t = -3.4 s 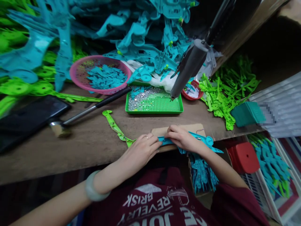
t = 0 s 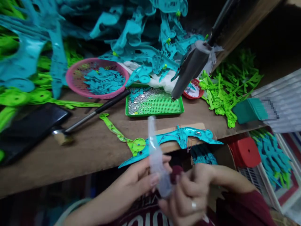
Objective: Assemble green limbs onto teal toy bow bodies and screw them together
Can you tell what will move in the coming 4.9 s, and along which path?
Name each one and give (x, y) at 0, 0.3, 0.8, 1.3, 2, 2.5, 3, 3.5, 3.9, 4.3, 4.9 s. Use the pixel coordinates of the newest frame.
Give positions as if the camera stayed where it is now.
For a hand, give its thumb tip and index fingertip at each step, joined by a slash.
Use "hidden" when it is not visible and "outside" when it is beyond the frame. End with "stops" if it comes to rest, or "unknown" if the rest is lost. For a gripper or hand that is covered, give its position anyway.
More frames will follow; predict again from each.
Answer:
green limb inner half: (120, 136) (115, 137) (116, 140) (114, 141) (110, 140) (107, 140) hidden hidden hidden hidden hidden
translucent plastic blade: (157, 160) (94, 137) (113, 141) (114, 143) (109, 147) (105, 150) (105, 150) (105, 150) (105, 150) (105, 150) (102, 147)
green limb cover half: hidden hidden hidden hidden hidden hidden (94, 152) (108, 145) (112, 142) (114, 142) (114, 140)
left hand: (156, 170)/(164, 160) (109, 148)/(113, 143) (123, 149)/(120, 146) (123, 145)/(117, 150) outside unknown
right hand: (160, 196)/(153, 196) (132, 175)/(128, 141) (135, 171)/(126, 150) (137, 170)/(128, 152) unknown

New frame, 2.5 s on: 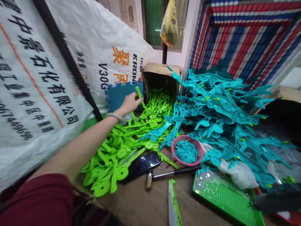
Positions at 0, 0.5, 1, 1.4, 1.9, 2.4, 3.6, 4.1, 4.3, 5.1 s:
translucent plastic blade: (172, 207) (172, 207) (172, 207) (172, 207) (172, 207) (176, 216) (186, 210) (184, 211) (184, 222) outside
green limb cover half: (140, 96) outside (180, 217) (183, 215) (184, 217) (183, 214) (189, 213) (187, 216) outside outside
gray electric screwdriver: (280, 201) (280, 201) (280, 201) (280, 201) (280, 201) (280, 201) (252, 157) (248, 162) (256, 164) (196, 174)
left hand: (147, 101)/(145, 102) (188, 197)/(182, 195) outside outside outside outside outside outside outside outside

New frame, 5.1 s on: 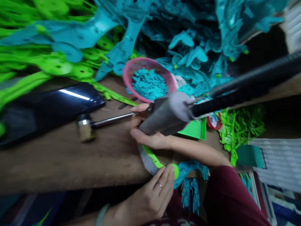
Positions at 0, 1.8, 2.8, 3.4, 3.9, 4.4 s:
teal toy bow body: (198, 167) (184, 175) (196, 167) (188, 175) (168, 182) (179, 176)
translucent plastic blade: (147, 161) (150, 154) (164, 161) (154, 150) (150, 146) (151, 150)
green limb cover half: (155, 159) (156, 152) (171, 160) (161, 151) (155, 145) (157, 148)
gray electric screwdriver: (166, 114) (230, 154) (274, 166) hidden hidden (230, 223)
left hand: (169, 194)/(176, 178) (167, 188)/(176, 176) (180, 161)/(180, 150) (172, 178)/(183, 169) (169, 177)/(175, 174) unknown
right hand: (126, 135)/(139, 129) (178, 141)/(178, 133) (240, 152)/(252, 137) unknown

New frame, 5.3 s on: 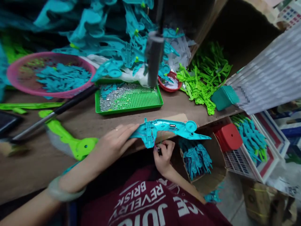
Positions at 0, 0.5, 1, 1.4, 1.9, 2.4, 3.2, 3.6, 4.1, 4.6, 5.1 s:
teal toy bow body: (149, 131) (146, 131) (146, 127) (143, 130) (149, 128) (165, 124) (131, 131) stops
translucent plastic blade: (58, 144) (56, 144) (56, 141) (58, 144) (60, 143) hidden hidden hidden hidden (48, 145) (48, 145)
green limb cover half: (67, 137) (64, 138) (65, 135) (66, 139) (68, 139) hidden hidden hidden hidden (59, 137) (59, 137)
thin red and blue wires: (159, 149) (177, 147) (188, 152) (194, 134) (194, 139) (199, 140) (205, 141) (197, 142) hidden hidden hidden
green limb inner half: hidden hidden hidden hidden hidden hidden hidden (199, 82) (196, 94) (152, 112) (143, 151)
left hand: (137, 140)/(141, 127) (133, 140)/(138, 128) (137, 136)/(139, 126) (133, 140)/(139, 125) (145, 139)/(150, 126) (176, 124)/(172, 123) (207, 104)/(208, 100) (198, 91)/(197, 85) (183, 110)/(192, 108) (161, 129)/(158, 128) (142, 164)/(152, 156)
right hand: (156, 149)/(157, 149) (199, 151)/(198, 151) (237, 160)/(237, 165) (223, 133)/(220, 137) (208, 137)/(212, 132) (168, 129)/(166, 118) (210, 134)/(205, 129) (211, 127)/(203, 126) (186, 89)/(182, 97) (168, 114)/(162, 111) (147, 145)/(150, 147)

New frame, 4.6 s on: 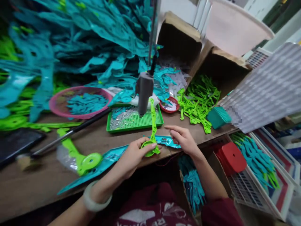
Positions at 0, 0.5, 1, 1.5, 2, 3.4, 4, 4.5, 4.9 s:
thin red and blue wires: hidden hidden hidden hidden hidden (144, 183) (137, 184) (133, 186) (125, 187)
green limb inner half: (153, 129) (145, 163) (139, 165) (142, 162) (146, 158) (149, 140) (150, 143) (153, 143) (153, 140)
left hand: (160, 143)/(158, 143) (143, 175)/(152, 169) (141, 176)/(142, 178) (151, 164)/(144, 178) (152, 159)/(146, 175) (150, 152)/(155, 144) (150, 144)/(158, 151) (157, 146)/(161, 147) (153, 143)/(149, 155)
right hand: (167, 131)/(161, 128) (148, 157)/(151, 160) (141, 161)/(145, 163) (142, 159)/(147, 161) (148, 157)/(148, 156) (157, 131)/(160, 130) (157, 132)/(162, 127) (160, 135)/(159, 133) (156, 138)/(157, 138)

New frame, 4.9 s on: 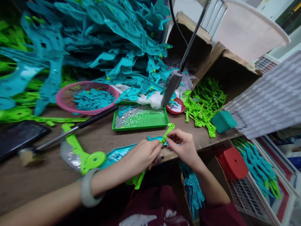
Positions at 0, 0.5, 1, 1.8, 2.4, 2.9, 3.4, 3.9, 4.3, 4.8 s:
teal toy bow body: (150, 140) (150, 140) (150, 140) (150, 140) (150, 140) (150, 140) (150, 140) (150, 140) (158, 140) (146, 146)
thin red and blue wires: (133, 191) hidden hidden hidden hidden hidden (186, 148) (149, 143) (142, 144) (132, 146)
green limb inner half: (161, 143) (160, 143) (160, 146) (159, 145) (159, 145) (175, 139) (230, 123) (191, 136) (191, 136) (185, 143)
left hand: (161, 146)/(157, 157) (157, 148)/(153, 157) (159, 153)/(156, 158) (157, 150)/(155, 160) (154, 153)/(153, 157) (163, 150)/(164, 146) (191, 133)/(188, 137) (178, 142)/(174, 147) (181, 142)/(177, 149) (168, 159)/(172, 158)
right hand: (165, 140)/(166, 140) (165, 144)/(163, 138) (165, 144)/(163, 146) (162, 144)/(160, 145) (163, 146)/(156, 145) (178, 140)/(178, 139) (236, 130)/(232, 126) (201, 126)/(204, 129) (196, 126)/(198, 128) (187, 134)/(190, 135)

